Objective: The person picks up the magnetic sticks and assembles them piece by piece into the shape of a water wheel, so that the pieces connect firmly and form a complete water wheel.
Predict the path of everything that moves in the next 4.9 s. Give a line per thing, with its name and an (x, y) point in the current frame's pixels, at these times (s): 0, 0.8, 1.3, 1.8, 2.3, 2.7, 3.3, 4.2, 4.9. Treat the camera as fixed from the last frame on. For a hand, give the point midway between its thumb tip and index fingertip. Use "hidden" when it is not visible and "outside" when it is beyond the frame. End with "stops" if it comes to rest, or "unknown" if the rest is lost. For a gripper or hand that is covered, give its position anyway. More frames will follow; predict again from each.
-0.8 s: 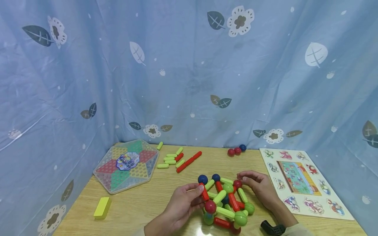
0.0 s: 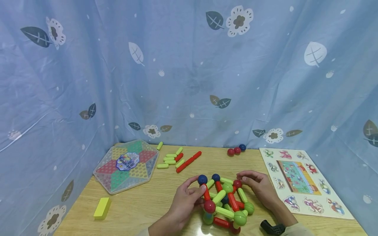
dark blue magnetic ball: (203, 180) (202, 183) (200, 193) (200, 192) (200, 192) (200, 192) (200, 193) (200, 193) (203, 191)
red magnetic stick: (206, 194) (207, 197) (210, 204) (210, 204) (210, 204) (210, 204) (210, 204) (210, 205) (214, 201)
red magnetic stick: (180, 168) (180, 168) (180, 168) (183, 166) (191, 167) (198, 168) (215, 187) (213, 191) (215, 187)
red magnetic stick: (189, 161) (189, 161) (189, 161) (190, 161) (181, 165) stops
red magnetic stick: (197, 155) (197, 155) (197, 155) (198, 155) (192, 169) stops
left hand: (204, 182) (204, 198) (191, 180) (186, 167) (175, 163) (200, 164) (220, 187) (201, 200) (208, 206)
right hand: (242, 177) (236, 184) (229, 181) (229, 181) (229, 181) (230, 181) (228, 181) (240, 189) (249, 211)

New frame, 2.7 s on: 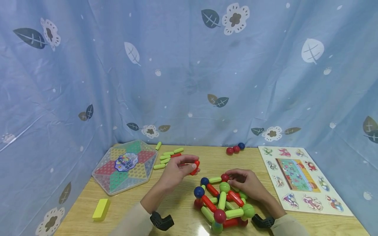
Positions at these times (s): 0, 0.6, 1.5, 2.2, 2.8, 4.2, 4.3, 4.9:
red magnetic stick: (209, 203) (209, 203) (209, 204) (212, 200) (213, 200) (218, 202) stops
red magnetic stick: (196, 167) (213, 187) (211, 190) (214, 186) (213, 185) (215, 188) stops
left hand: (198, 164) (218, 186) (199, 199) (206, 205) (206, 207) (191, 166) (192, 167) (195, 168)
right hand: (228, 180) (227, 180) (238, 188) (247, 210) (243, 210) (245, 204) stops

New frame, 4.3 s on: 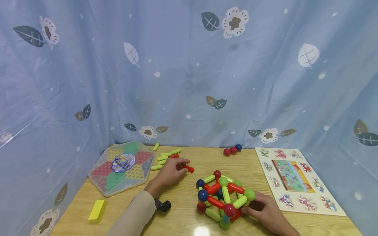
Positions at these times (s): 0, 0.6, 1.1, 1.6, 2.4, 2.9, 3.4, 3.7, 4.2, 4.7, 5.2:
dark blue magnetic ball: (203, 195) (203, 195) (204, 197) (204, 208) stops
dark blue magnetic ball: (238, 147) (238, 147) (238, 147) (238, 147) (238, 148) (229, 145) (201, 179) (194, 185) stops
red magnetic stick: (216, 203) (216, 203) (217, 203) (220, 211) stops
red magnetic stick: (213, 189) (213, 189) (214, 189) (212, 196) stops
red magnetic stick: (189, 168) (190, 166) (201, 177) (194, 188) (192, 191) stops
left hand: (190, 167) (193, 169) (204, 179) (198, 194) (196, 195) (196, 195) (196, 195) (196, 195) (196, 195) (188, 186) (178, 165)
right hand: (242, 204) (242, 204) (242, 203) (245, 190) (241, 147) (233, 146) (202, 180) (195, 186) (212, 169) (243, 182) (243, 187)

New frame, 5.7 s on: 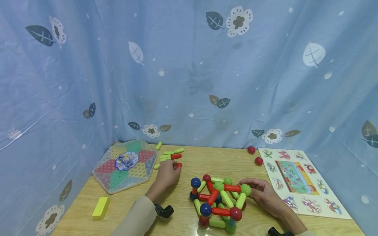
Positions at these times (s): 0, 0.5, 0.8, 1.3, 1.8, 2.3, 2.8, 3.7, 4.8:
dark blue magnetic ball: (206, 209) (206, 209) (206, 209) (206, 209) (206, 209) (206, 212) (214, 214) stops
red magnetic stick: (178, 166) (185, 187) (199, 196) (200, 197) (201, 198) (200, 198) (204, 201) stops
lime green magnetic stick: (170, 163) (170, 163) (170, 163) (170, 163) (170, 163) (170, 163) (170, 163) (172, 163) (208, 181)
left hand: (181, 168) (185, 185) (200, 193) (202, 196) (202, 197) (195, 195) (193, 199) (174, 164) (212, 182)
right hand: (246, 187) (246, 187) (246, 187) (245, 188) (245, 188) (238, 195) (238, 192) stops

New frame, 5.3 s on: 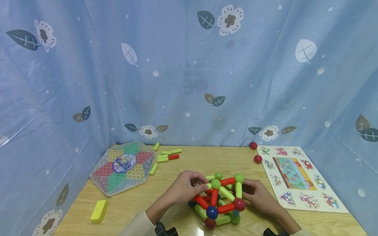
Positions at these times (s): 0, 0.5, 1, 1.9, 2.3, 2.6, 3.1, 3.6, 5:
magnetic stick-and-ball wheel assembly: (216, 199) (216, 199) (214, 200) (211, 187) stops
dark blue magnetic ball: (212, 212) (212, 212) (205, 212) (198, 211) stops
dark blue magnetic ball: (193, 189) (193, 189) (188, 188) (184, 184) (181, 194) (182, 198) stops
red magnetic stick: (226, 208) (226, 208) (220, 210) (213, 211) (209, 212) stops
red magnetic stick: (214, 197) (214, 197) (209, 197) (205, 197) (202, 204) (201, 207) stops
red magnetic stick: (202, 202) (202, 202) (196, 199) (191, 196) (188, 203) (190, 205) stops
lime green magnetic stick: (206, 186) (205, 186) (201, 186) (198, 184) (196, 195) (197, 200) stops
lime green magnetic stick: (154, 168) (154, 168) (154, 168) (154, 168) (154, 168) (154, 168) (154, 168) hidden (170, 169)
left hand: (210, 187) (208, 186) (190, 202) (188, 181) (189, 175) (188, 175) (189, 172) (163, 170) (175, 170)
right hand: (236, 190) (235, 191) (230, 195) (232, 180) (229, 177) (228, 179) (232, 179) (235, 182) (233, 183)

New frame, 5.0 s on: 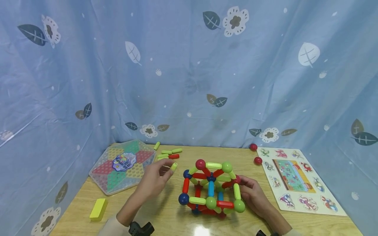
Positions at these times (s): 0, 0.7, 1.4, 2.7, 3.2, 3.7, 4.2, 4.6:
lime green magnetic stick: (172, 169) (222, 199) stops
lime green magnetic stick: (163, 159) (163, 159) (163, 159) (164, 159) (163, 162) (183, 176) (202, 196) (202, 197)
left hand: (176, 169) (227, 202) (221, 200) (167, 160) (164, 164) (186, 176) (204, 199) (197, 185)

